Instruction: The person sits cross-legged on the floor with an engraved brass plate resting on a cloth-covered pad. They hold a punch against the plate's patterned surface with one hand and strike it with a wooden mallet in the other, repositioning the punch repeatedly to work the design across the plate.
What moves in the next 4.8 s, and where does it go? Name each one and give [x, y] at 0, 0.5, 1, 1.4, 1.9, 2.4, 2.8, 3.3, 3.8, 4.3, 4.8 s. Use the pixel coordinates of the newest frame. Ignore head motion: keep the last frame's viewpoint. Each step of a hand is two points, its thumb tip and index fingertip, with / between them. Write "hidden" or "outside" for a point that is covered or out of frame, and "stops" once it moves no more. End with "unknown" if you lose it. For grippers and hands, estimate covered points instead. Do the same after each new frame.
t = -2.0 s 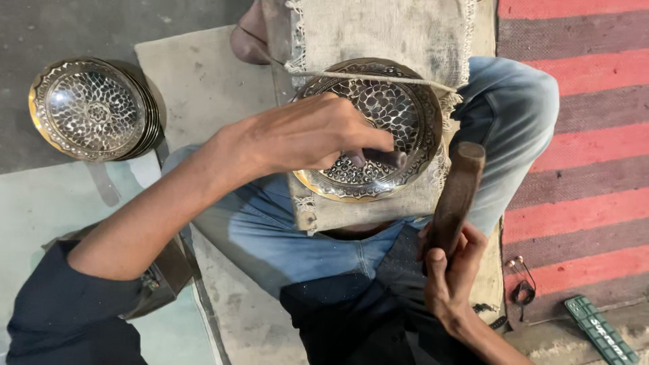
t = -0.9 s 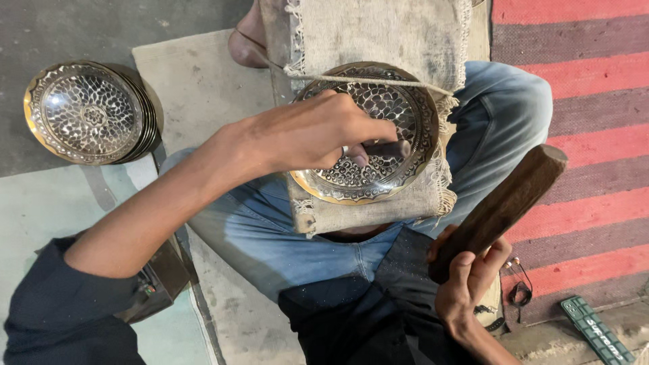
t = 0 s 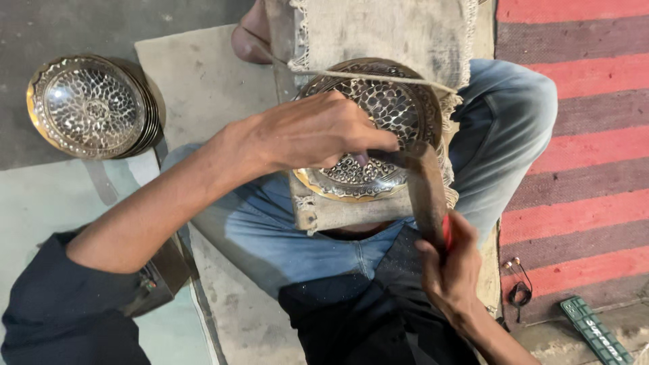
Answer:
wooden mallet stick: [428, 198] [459, 202] [463, 218] [485, 219] [468, 203] [485, 211] [457, 206] [479, 209] [468, 214] [446, 206] [450, 198]
metal punch: [385, 155] [386, 157] [389, 157] [388, 159] [391, 158] [394, 158] [390, 159] [399, 153] [394, 168] [398, 171] [402, 174]
left hand: [346, 135]/[385, 142] [350, 135]/[399, 144] [355, 136]/[399, 144] [360, 128]/[394, 146] [355, 136]/[400, 146] [348, 141]/[403, 144] [358, 133]/[392, 142] [355, 131]/[403, 141] [361, 143]/[404, 155] [361, 145]/[407, 160] [375, 144]/[406, 158]
right hand: [423, 239]/[457, 217] [438, 242]/[478, 221] [429, 238]/[451, 207] [432, 237]/[459, 211] [443, 247]/[459, 217] [449, 255]/[471, 225] [439, 250]/[466, 224] [453, 256]/[465, 229] [415, 249]/[449, 229] [401, 244]/[438, 222] [419, 247]/[454, 231]

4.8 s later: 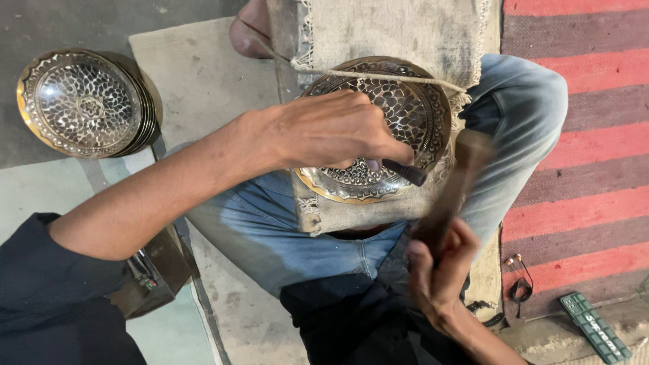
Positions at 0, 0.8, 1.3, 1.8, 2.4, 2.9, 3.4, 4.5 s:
wooden mallet stick: [451, 195] [432, 197] [461, 206] [505, 222] [468, 215] [480, 224] [523, 211] [513, 94]
metal punch: [404, 170] [399, 168] [397, 172] [399, 170] [400, 171] [402, 175] [367, 102] [199, 129]
left hand: [376, 140]/[408, 155] [373, 143]/[412, 153] [358, 135]/[407, 154] [371, 138]/[411, 158] [360, 146]/[412, 160] [364, 147]/[412, 161] [360, 105]/[399, 104] [234, 131]/[214, 126]
right hand: [419, 243]/[455, 227] [418, 243]/[446, 222] [424, 245]/[463, 228] [420, 240]/[453, 225] [421, 257]/[456, 234] [417, 251]/[451, 236] [466, 240]/[492, 227] [445, 137]/[460, 124]

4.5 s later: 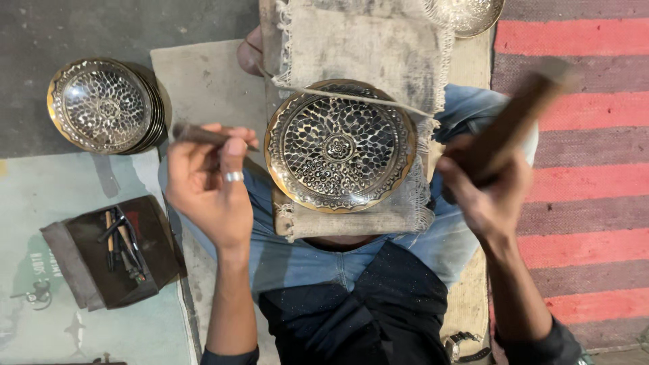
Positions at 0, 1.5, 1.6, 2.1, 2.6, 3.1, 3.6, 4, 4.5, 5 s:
wooden mallet stick: [507, 127] [424, 82] [428, 82] [443, 85] [460, 86] [485, 95] [572, 166] [571, 177] [549, 141] [487, 161]
metal punch: [203, 136] [272, 88] [273, 89] [268, 102] [260, 103] [257, 108] [257, 164] [328, 161] [392, 167] [392, 166]
thin beige cord: [350, 97] [348, 99] [348, 98] [346, 114] [347, 120] [351, 125] [351, 116] stops
left hand: [235, 141]/[217, 135] [276, 104]/[266, 78] [278, 103]/[268, 78] [271, 120]/[262, 93] [274, 126]/[266, 100] [279, 127]/[264, 104] [296, 175]/[276, 159] [354, 162]/[345, 148] [364, 162]/[390, 152] [358, 160]/[388, 150]
right hand: [440, 164]/[456, 152] [410, 122]/[434, 98] [409, 120]/[433, 98] [410, 126]/[437, 95] [410, 141]/[424, 121] [413, 145]/[435, 126] [543, 151]/[565, 145] [496, 183]/[520, 168] [489, 173]/[520, 154] [508, 164]/[517, 133]

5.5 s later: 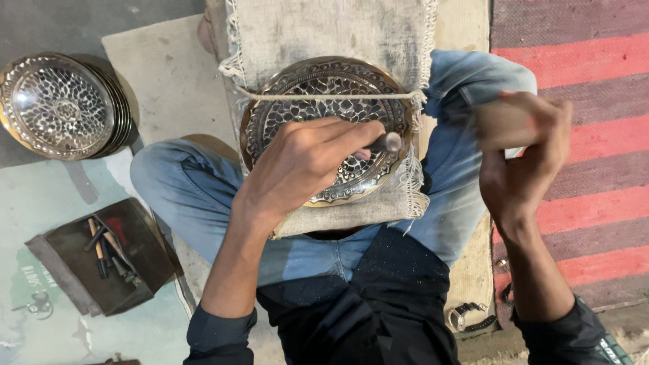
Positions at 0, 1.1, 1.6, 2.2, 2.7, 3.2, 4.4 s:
wooden mallet stick: [512, 124] [526, 125] [553, 114] [525, 124] [522, 78] [469, 100] [588, 71]
metal punch: [384, 143] [387, 142] [387, 136] [374, 141] [347, 135] [352, 137] [371, 133]
left hand: [347, 138]/[378, 125] [349, 137]/[382, 127] [349, 132]/[380, 121] [344, 133]/[380, 127] [341, 140]/[348, 120] [337, 144]/[349, 117] [346, 141]/[366, 116]
right hand: [487, 131]/[505, 99] [474, 133]/[494, 114] [479, 132]/[519, 109] [496, 129]/[529, 112] [516, 109]/[576, 61] [532, 86]/[531, 43] [518, 114]/[563, 75]

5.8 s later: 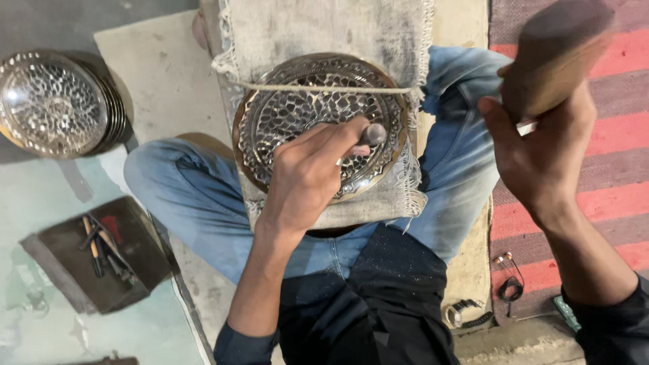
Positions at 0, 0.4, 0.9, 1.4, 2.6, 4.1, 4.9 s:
wooden mallet stick: [553, 63] [469, 103] [548, 65] [517, 94] [492, 37] [437, 55] [433, 38]
metal punch: [371, 135] [373, 135] [376, 134] [375, 135] [313, 157] [326, 139] [325, 135]
left hand: [343, 139]/[365, 118] [341, 143]/[364, 117] [341, 143]/[365, 118] [338, 145]/[366, 119] [337, 146]/[320, 137] [326, 152]/[329, 129] [325, 154]/[326, 122]
right hand: [494, 100]/[507, 86] [490, 107]/[489, 95] [504, 106]/[500, 92] [487, 108]/[505, 79] [544, 62]/[558, 20] [515, 58]/[515, 21] [500, 35]/[479, 14]

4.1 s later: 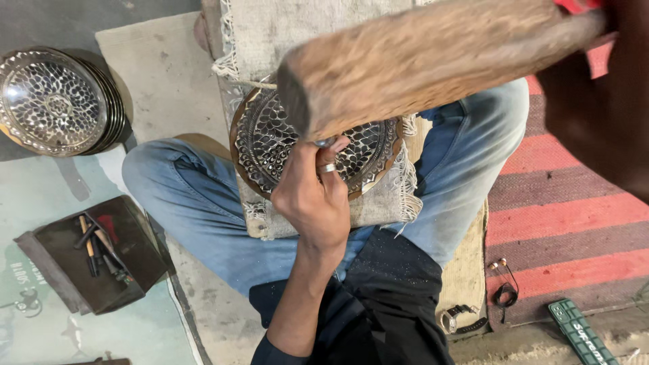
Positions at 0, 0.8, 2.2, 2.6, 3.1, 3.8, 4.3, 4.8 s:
wooden mallet stick: [436, 61] [433, 44] [459, 77] [561, 43] [428, 88] [432, 89] [529, 47] [470, 79]
metal punch: [324, 142] [324, 138] [335, 132] [337, 133] [341, 137] [343, 137] stops
left hand: [325, 154]/[328, 132] [323, 157]/[326, 125] [325, 146]/[337, 120] [330, 143]/[338, 120] [331, 144]/[338, 120] [329, 145]/[337, 118] [341, 141]/[345, 121] [337, 142]/[348, 121]
right hand: [512, 65]/[512, 30] [498, 43]/[478, 22] [536, 86]/[553, 64] [528, 69]/[537, 55] [512, 68]/[494, 52] [519, 65]/[504, 51] [510, 81]/[514, 65] [516, 91]/[529, 72]

